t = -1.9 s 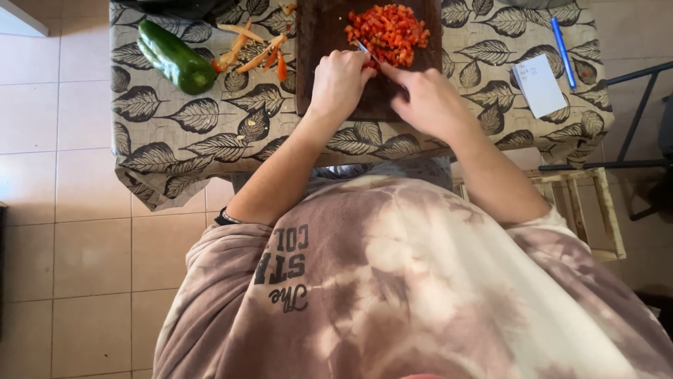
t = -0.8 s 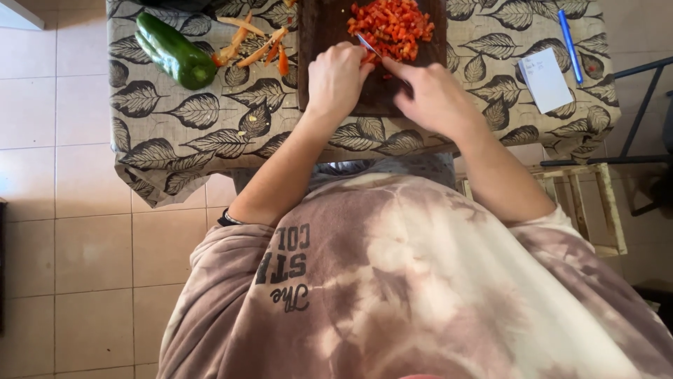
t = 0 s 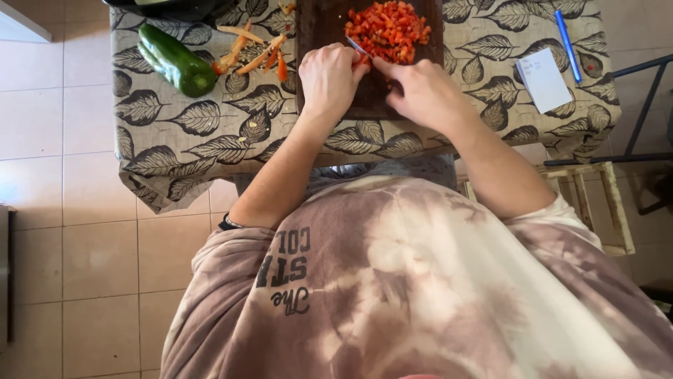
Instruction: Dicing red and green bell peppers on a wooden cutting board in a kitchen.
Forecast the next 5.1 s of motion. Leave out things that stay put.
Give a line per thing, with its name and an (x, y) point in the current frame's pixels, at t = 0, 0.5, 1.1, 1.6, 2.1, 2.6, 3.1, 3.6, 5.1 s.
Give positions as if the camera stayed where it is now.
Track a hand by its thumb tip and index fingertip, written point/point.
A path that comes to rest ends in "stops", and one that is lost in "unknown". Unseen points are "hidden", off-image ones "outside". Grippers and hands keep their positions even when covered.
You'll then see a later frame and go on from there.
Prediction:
red-handled knife: (368, 57) (396, 69) (383, 66) (383, 61) (367, 64) (366, 64) (390, 69) (383, 72) (380, 57)
left hand: (366, 67)/(353, 61) (366, 62)/(355, 62) (365, 61)/(354, 60) (370, 74)/(352, 47) (361, 67)/(356, 65) (363, 70)/(356, 71) (369, 65)/(358, 67) stops
right hand: (395, 91)/(377, 57) (419, 99)/(395, 68) (406, 97)/(382, 64) (410, 96)/(389, 62) (392, 94)/(371, 61) (399, 100)/(377, 66) (422, 103)/(397, 69) (410, 105)/(386, 70) (407, 96)/(382, 58)

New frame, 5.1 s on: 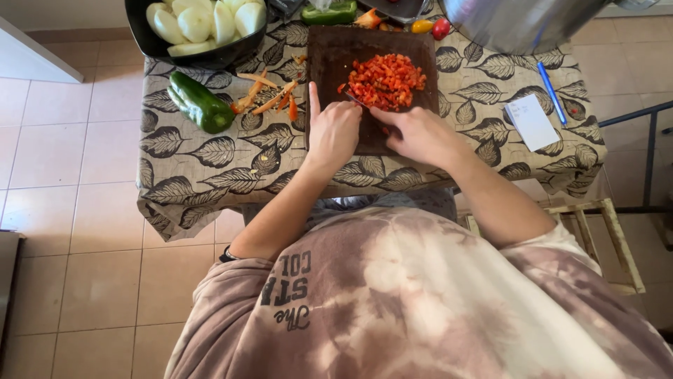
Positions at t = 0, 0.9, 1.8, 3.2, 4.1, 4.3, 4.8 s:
red-handled knife: (368, 107) (381, 119) (363, 117) (383, 101) (375, 106) (379, 116) (394, 107)
left hand: (356, 118)/(355, 115) (358, 126)/(346, 106) (356, 121)/(352, 125) (338, 121)/(340, 107) (359, 121)/(356, 117) (362, 121)/(359, 114) (351, 107)/(354, 101)
right hand: (392, 139)/(370, 108) (398, 140)/(383, 114) (391, 139)/(368, 118) (404, 128)/(387, 105) (397, 135)/(380, 109) (403, 142)/(384, 117) (413, 131)/(394, 109)

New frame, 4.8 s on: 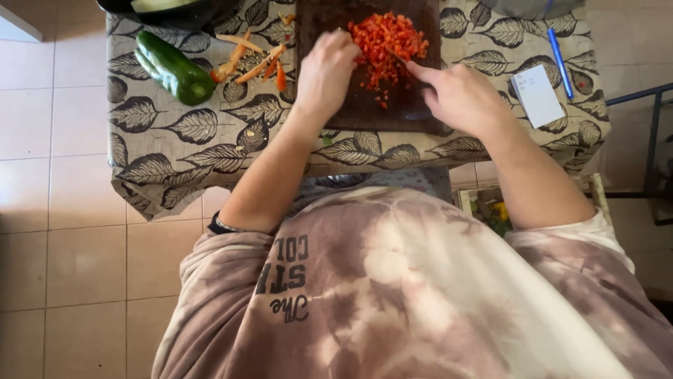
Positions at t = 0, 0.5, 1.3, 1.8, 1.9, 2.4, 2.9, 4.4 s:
red-handled knife: (403, 61) (406, 58) (391, 83) (373, 62) (373, 66) (365, 60) (359, 60) (415, 83)
left hand: (353, 60)/(356, 53) (365, 56)/(372, 47) (334, 20)/(333, 5) (343, 62)/(341, 53) (344, 64)/(342, 57) (348, 66)/(344, 63) (338, 64)/(347, 59) (336, 111)/(327, 77)
right hand: (424, 91)/(403, 64) (429, 91)/(415, 59) (412, 100)/(410, 90) (398, 88)/(382, 63) (400, 91)/(380, 69) (400, 92)/(377, 63) (403, 80)/(368, 55) (431, 104)/(418, 83)

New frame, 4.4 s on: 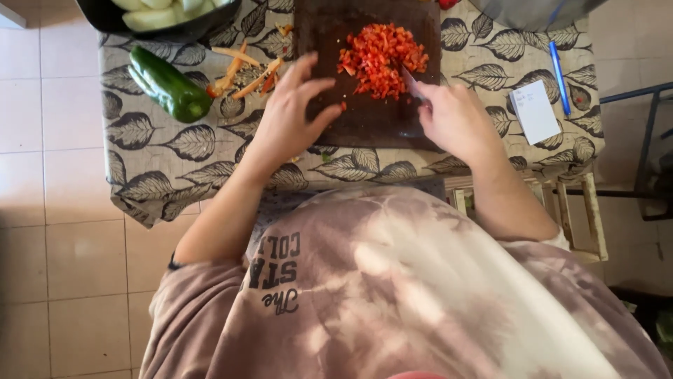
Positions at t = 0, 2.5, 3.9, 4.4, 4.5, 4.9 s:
dark wooden cutting board: (367, 72) outside outside hidden hidden hidden
left hand: (337, 112)/(328, 79) outside outside unknown
right hand: (428, 106)/(416, 86) outside outside outside unknown

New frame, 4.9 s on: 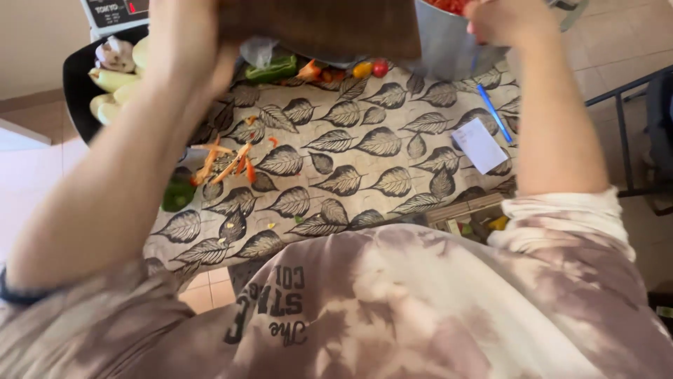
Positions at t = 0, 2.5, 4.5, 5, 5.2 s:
red-handled knife: hidden (413, 143) (387, 148) (374, 166) (374, 166)
right hand: (477, 5)/(479, 15) (414, 164)/(417, 141) (408, 162)/(413, 151) (551, 133)/(548, 129) (558, 135)/(561, 127)

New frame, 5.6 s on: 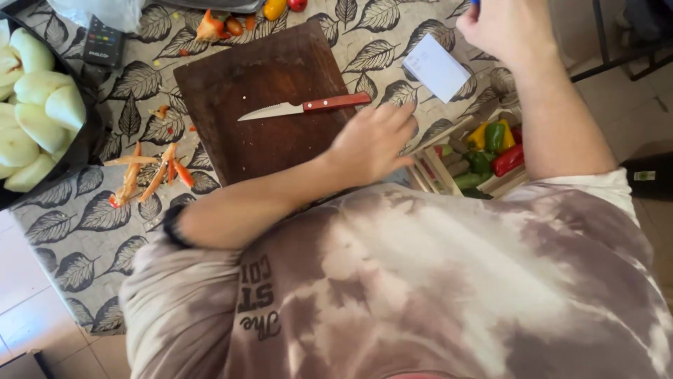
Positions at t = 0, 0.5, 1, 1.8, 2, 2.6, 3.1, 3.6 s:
blue pen: (474, 6) (468, 49) (468, 54) (471, 54) (471, 53) (466, 43) (500, 65) (501, 72)
left hand: (410, 165)/(409, 120) (425, 166)/(427, 92) (417, 157)/(427, 93) (417, 156)/(429, 95) (417, 156)/(428, 95) (415, 155)/(424, 101) (424, 162)/(432, 103) (426, 161)/(437, 102)
right hand: (471, 11)/(479, 7) (427, 73)/(430, 73) (428, 75)/(429, 75) (429, 74)/(431, 75) (428, 72)/(433, 74) (432, 57)/(436, 61) (450, 70)/(468, 70) (454, 80)/(471, 83)

